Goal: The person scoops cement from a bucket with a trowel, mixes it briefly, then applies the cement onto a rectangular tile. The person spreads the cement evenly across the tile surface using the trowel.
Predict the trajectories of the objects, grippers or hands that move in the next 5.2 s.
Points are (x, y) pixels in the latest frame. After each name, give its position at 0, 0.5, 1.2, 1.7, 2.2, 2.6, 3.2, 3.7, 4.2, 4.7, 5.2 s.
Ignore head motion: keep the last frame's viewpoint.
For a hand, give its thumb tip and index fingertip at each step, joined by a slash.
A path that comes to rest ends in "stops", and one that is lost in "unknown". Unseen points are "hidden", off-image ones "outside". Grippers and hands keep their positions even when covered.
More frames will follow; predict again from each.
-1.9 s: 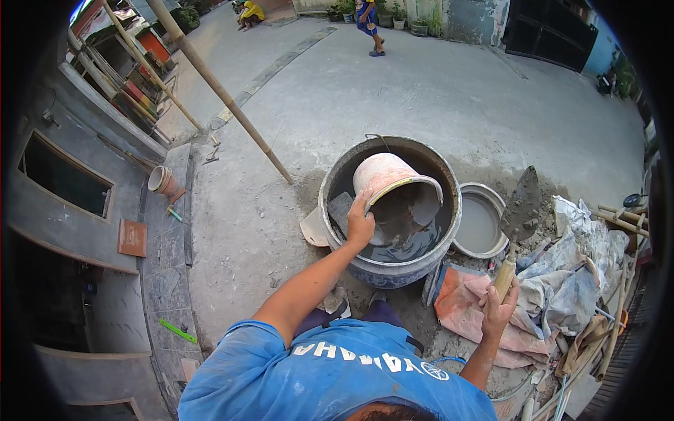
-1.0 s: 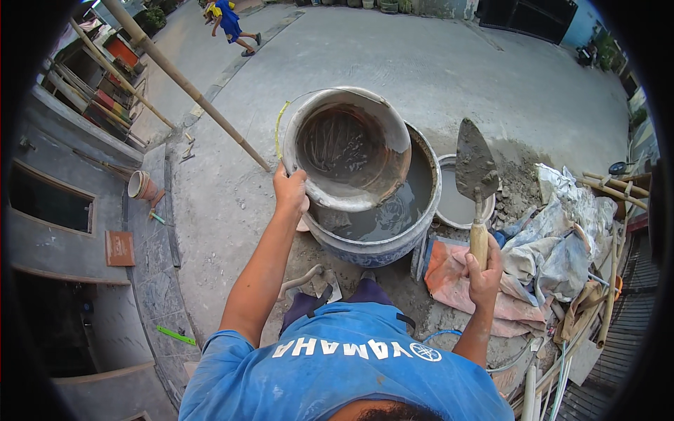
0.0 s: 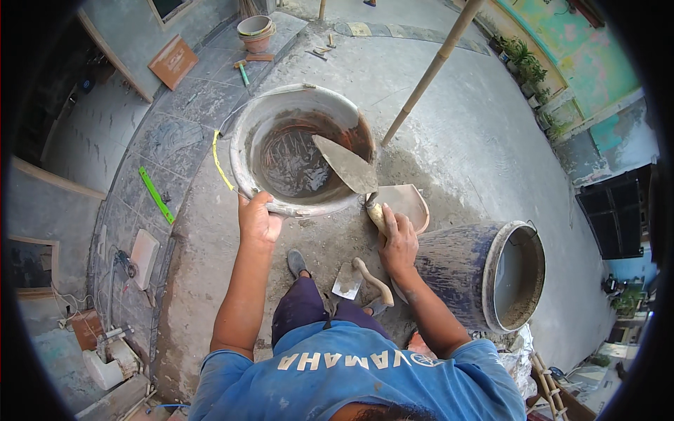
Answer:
white plastic bucket with yellow handle: (302, 151) (222, 177) (250, 195) (259, 198) (261, 198) (260, 193) (262, 194) (260, 193) (262, 192) stops
pointed trowel with wooden handle: (358, 182) (271, 195) (304, 177) (294, 199) (291, 201) (280, 204) (292, 210) (324, 223) (285, 201) (318, 190) (298, 191)
left hand: (273, 198)/(258, 169) (209, 221)/(201, 215) (235, 218)/(230, 213) (243, 211)/(241, 209) (242, 211)/(240, 210) (241, 202)/(227, 202) (240, 185)/(232, 178) (238, 184)/(232, 179) (239, 184)/(233, 178) (239, 184)/(230, 178) (247, 198)/(245, 194)
right hand: (387, 231)/(388, 205) (292, 224)/(295, 199) (306, 191)/(316, 194) (291, 210)/(298, 217) (286, 212)/(293, 219) (280, 219)/(285, 216) (295, 216)/(297, 211) (329, 229)/(331, 224) (286, 210)/(292, 212) (317, 202)/(324, 199) (309, 185)/(308, 185)

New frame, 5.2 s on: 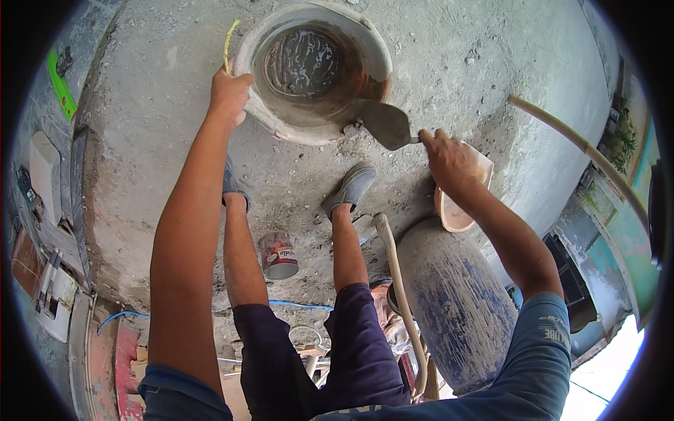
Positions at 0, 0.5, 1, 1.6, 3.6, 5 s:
white plastic bucket with yellow handle: (313, 72) (317, 99) (231, 373) hidden hidden hidden
pointed trowel with wooden handle: (398, 133) (382, 118) (196, 192) hidden hidden hidden
left hand: (252, 77)/(250, 58) (241, 116)/(242, 83) (128, 371)/(76, 322) unknown
right hand: (434, 148)/(428, 140) (408, 176)/(411, 161) (297, 331)/(315, 265) unknown

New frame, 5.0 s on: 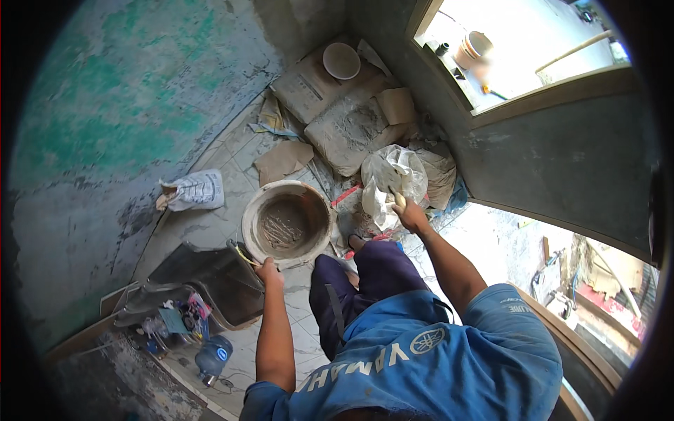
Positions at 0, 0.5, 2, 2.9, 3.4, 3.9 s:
white plastic bucket with yellow handle: (288, 223) (292, 178) (302, 144) (325, 124) stops
pointed trowel with wooden handle: (394, 187) (370, 153) (358, 132) (337, 129) stops
left hand: (272, 258)/(259, 253) (270, 196)/(262, 188) (281, 158)/(273, 151) (305, 137)/(297, 132) stops
right hand: (394, 208)/(404, 202) (368, 167)/(378, 166) (353, 144)/(357, 145) (337, 144)/(344, 142) stops

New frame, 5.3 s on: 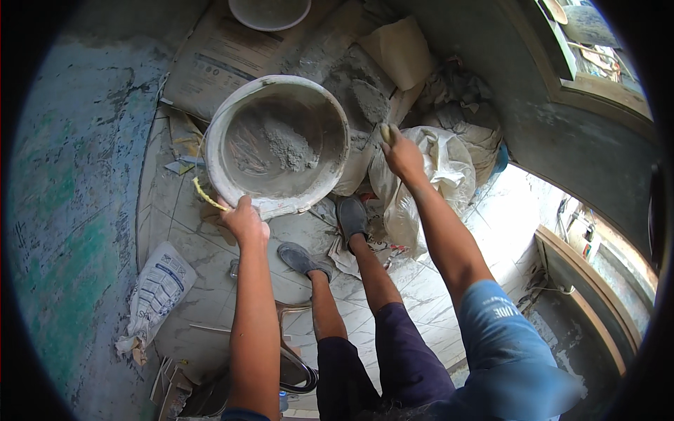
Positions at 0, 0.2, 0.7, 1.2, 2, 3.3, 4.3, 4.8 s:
white plastic bucket with yellow handle: (277, 145) (275, 146) (275, 146) (287, 144) outside outside outside outside
pointed trowel with wooden handle: (376, 114) (352, 113) (359, 117) (352, 141) outside outside outside outside
left hand: (246, 198)/(227, 182) (245, 200)/(224, 184) (249, 197)/(230, 183) (255, 202)/(233, 182) outside/(230, 420) outside outside outside
right hand: (381, 145)/(389, 125) (357, 139)/(362, 123) (364, 145)/(373, 131) (392, 197)/(387, 162) outside outside outside outside

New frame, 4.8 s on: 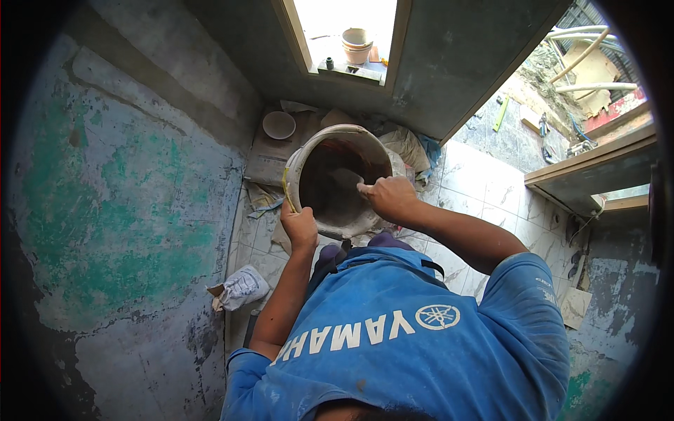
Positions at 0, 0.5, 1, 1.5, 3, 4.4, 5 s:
white plastic bucket with yellow handle: (339, 181) (345, 194) (343, 203) (345, 208) (349, 202) (357, 208) (360, 207)
pointed trowel with wooden handle: (353, 183) (362, 208) (357, 215) (368, 207) (356, 216) (386, 228) (383, 198)
left hand: (307, 210)/(298, 188) (310, 219)/(304, 198) (308, 234)/(302, 214) (314, 237)/(304, 208) (310, 234)/(307, 213) (327, 234)/(323, 209) (324, 234)/(320, 209)
right hand: (375, 194)/(371, 193) (377, 215)/(371, 212) (379, 227)/(369, 220) (387, 214)/(383, 209) (380, 224)/(375, 220) (391, 232)/(400, 238) (389, 229)/(392, 221)

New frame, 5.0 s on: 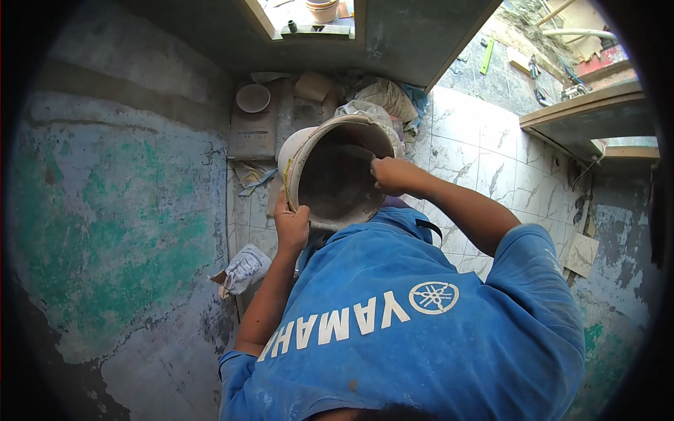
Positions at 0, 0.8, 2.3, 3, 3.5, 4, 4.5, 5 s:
white plastic bucket with yellow handle: (339, 172) (349, 175) (354, 171) (359, 172) (352, 171) (357, 174) (359, 177) (368, 195)
pointed trowel with wooden handle: (364, 157) (370, 178) (364, 183) (381, 173) (371, 167) (389, 171) (389, 176) (389, 196)
left hand: (304, 207)/(297, 181) (309, 203)/(305, 176) (308, 203)/(306, 175) (315, 203)/(317, 168) (307, 202)/(304, 170) (315, 207)/(316, 168) (313, 204)/(314, 172) (318, 213)/(320, 185)
right hand: (376, 189)/(378, 180) (381, 197)/(381, 196) (375, 200)/(376, 198) (384, 187)/(387, 187) (379, 186)/(385, 185) (400, 191)/(403, 189) (388, 198)/(395, 197) (382, 229)/(395, 226)

